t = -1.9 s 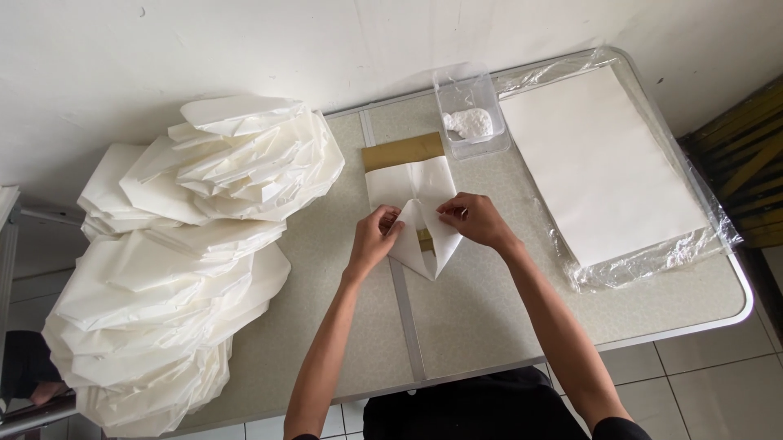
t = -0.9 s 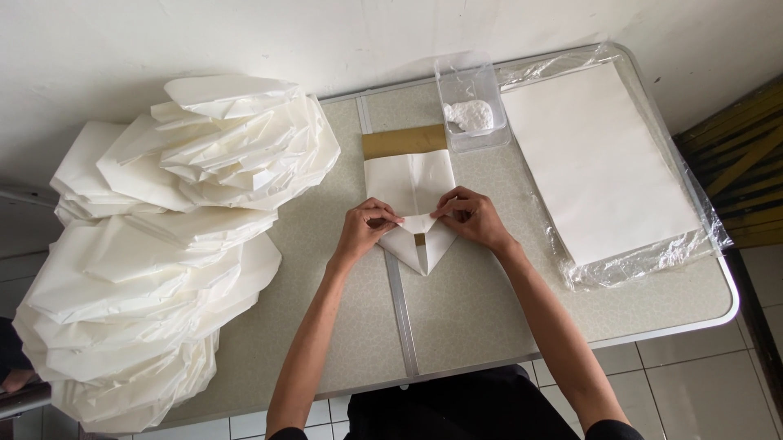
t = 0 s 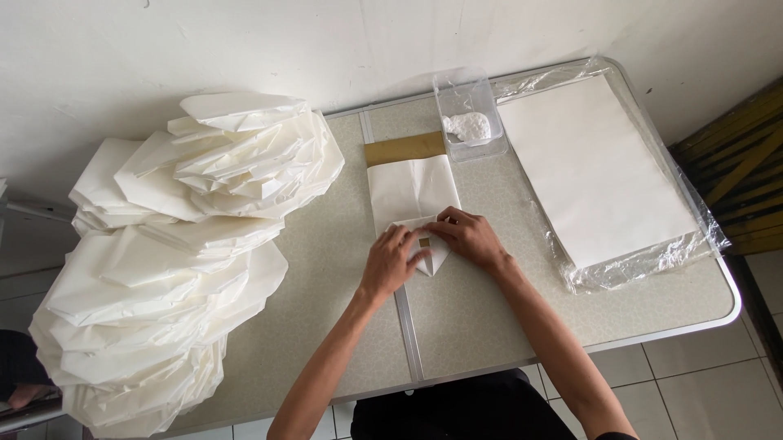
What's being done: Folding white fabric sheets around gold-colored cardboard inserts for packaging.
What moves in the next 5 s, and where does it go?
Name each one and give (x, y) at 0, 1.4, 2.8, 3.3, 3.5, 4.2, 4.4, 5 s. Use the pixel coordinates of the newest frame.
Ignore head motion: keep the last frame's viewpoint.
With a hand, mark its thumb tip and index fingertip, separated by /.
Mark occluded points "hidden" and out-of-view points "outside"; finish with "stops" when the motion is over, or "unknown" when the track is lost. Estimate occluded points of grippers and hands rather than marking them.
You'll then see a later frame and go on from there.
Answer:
left hand: (434, 251)/(423, 240) (428, 278)/(418, 251) (428, 245)/(420, 238) (430, 245)/(420, 241) (428, 242)/(409, 215) (422, 251)/(425, 248) (417, 252)/(423, 248) (416, 255)/(415, 253)
right hand: (437, 228)/(427, 225) (436, 253)/(430, 229) (434, 240)/(436, 234) (436, 239)/(436, 232) (437, 239)/(437, 235) (441, 247)/(432, 232) (447, 248)/(440, 233) (449, 247)/(446, 245)

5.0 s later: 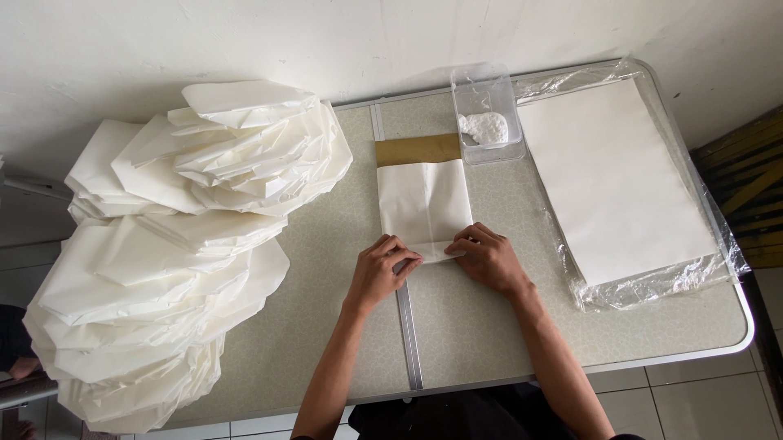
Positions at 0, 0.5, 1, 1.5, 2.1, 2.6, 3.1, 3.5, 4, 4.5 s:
gold cardboard insert: (418, 150) (420, 140) (421, 132) (402, 99) (419, 98) stops
folded white sheet pouch: (425, 209) (426, 200) (421, 200) (411, 178) (422, 180) stops
left hand: (418, 260)/(417, 258) (417, 247)/(383, 219) (405, 244)/(381, 214) (379, 233)/(362, 210) (396, 244)/(379, 212) (397, 246)/(378, 217) (401, 249)/(381, 217) (402, 251)/(382, 217) (404, 255)/(385, 222) (402, 249)/(383, 220)
right hand: (453, 253)/(450, 252) (464, 227)/(474, 210) (460, 230)/(464, 212) (449, 223)/(468, 178) (457, 223)/(466, 193) stops

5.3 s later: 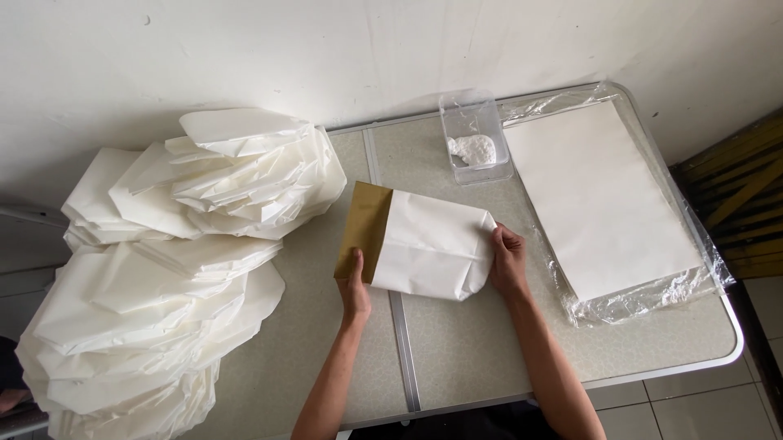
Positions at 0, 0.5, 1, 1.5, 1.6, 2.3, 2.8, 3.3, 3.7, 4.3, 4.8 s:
gold cardboard insert: (365, 230) (353, 234) (361, 238) (317, 261) (341, 269) (430, 262) (429, 266) (428, 266) (428, 263) (417, 247) (416, 252)
folded white sheet pouch: (433, 244) (427, 232) (444, 229) (465, 213) (462, 201) (444, 146) (264, 139) (204, 86) (218, 127) stops
left hand: (359, 253)/(360, 245) (351, 259)/(356, 257) (344, 264)/(337, 260) (235, 260)/(246, 258) (263, 257)/(270, 253) (362, 242)/(374, 228) (361, 241)/(379, 224) (360, 243)/(381, 226) (370, 245)/(374, 223) (369, 246)/(376, 231) (370, 249)/(376, 235)
right hand: (494, 226)/(482, 225) (481, 228)/(476, 208) (497, 221)/(492, 206) (516, 219)/(512, 209) (519, 219)/(517, 207) (483, 203)/(489, 188) (285, 119)/(256, 110) (273, 94)/(241, 90) (250, 160)/(216, 130) (513, 196)/(536, 167) (540, 202)/(535, 195)

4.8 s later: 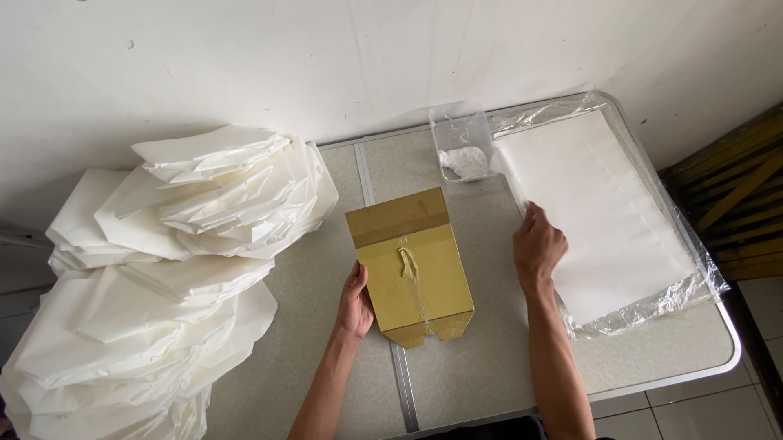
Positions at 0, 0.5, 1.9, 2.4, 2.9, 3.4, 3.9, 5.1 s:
gold cardboard insert: (411, 266) (371, 270) (396, 254) (393, 252) (390, 249) (379, 249) stops
white sheet: (590, 214) (505, 205) (416, 277) (416, 277) (416, 277) (416, 277) (416, 277) (426, 274)
left hand: (364, 265)/(370, 249) (335, 259)/(344, 243) (375, 266)/(361, 242) (373, 265)/(354, 240) (375, 265)/(356, 237) (383, 261)/(357, 237) (384, 259)/(357, 237) (374, 258)/(357, 237)
right hand: (533, 213)/(527, 206) (452, 247)/(440, 242) (444, 243)/(449, 221) (433, 247)/(438, 223) (437, 244)/(440, 221) (439, 241)/(442, 221) (467, 230)/(486, 210) (433, 240)/(438, 204)

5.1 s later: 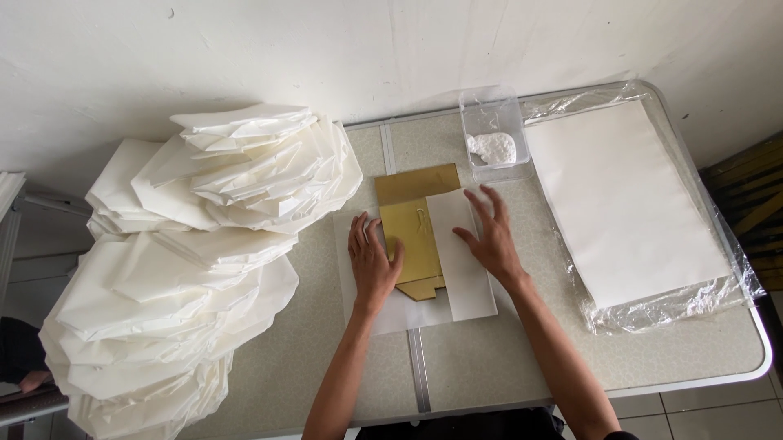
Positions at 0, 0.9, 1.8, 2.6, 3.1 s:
left hand: (398, 242)/(382, 220) (405, 241)/(382, 223) (419, 252)/(384, 230) (401, 265)/(387, 239) (421, 240)/(400, 211)
right hand: (458, 228)/(466, 192) (454, 227)/(443, 207) (429, 244)/(431, 211) (425, 256)/(437, 210) (425, 256)/(433, 213)

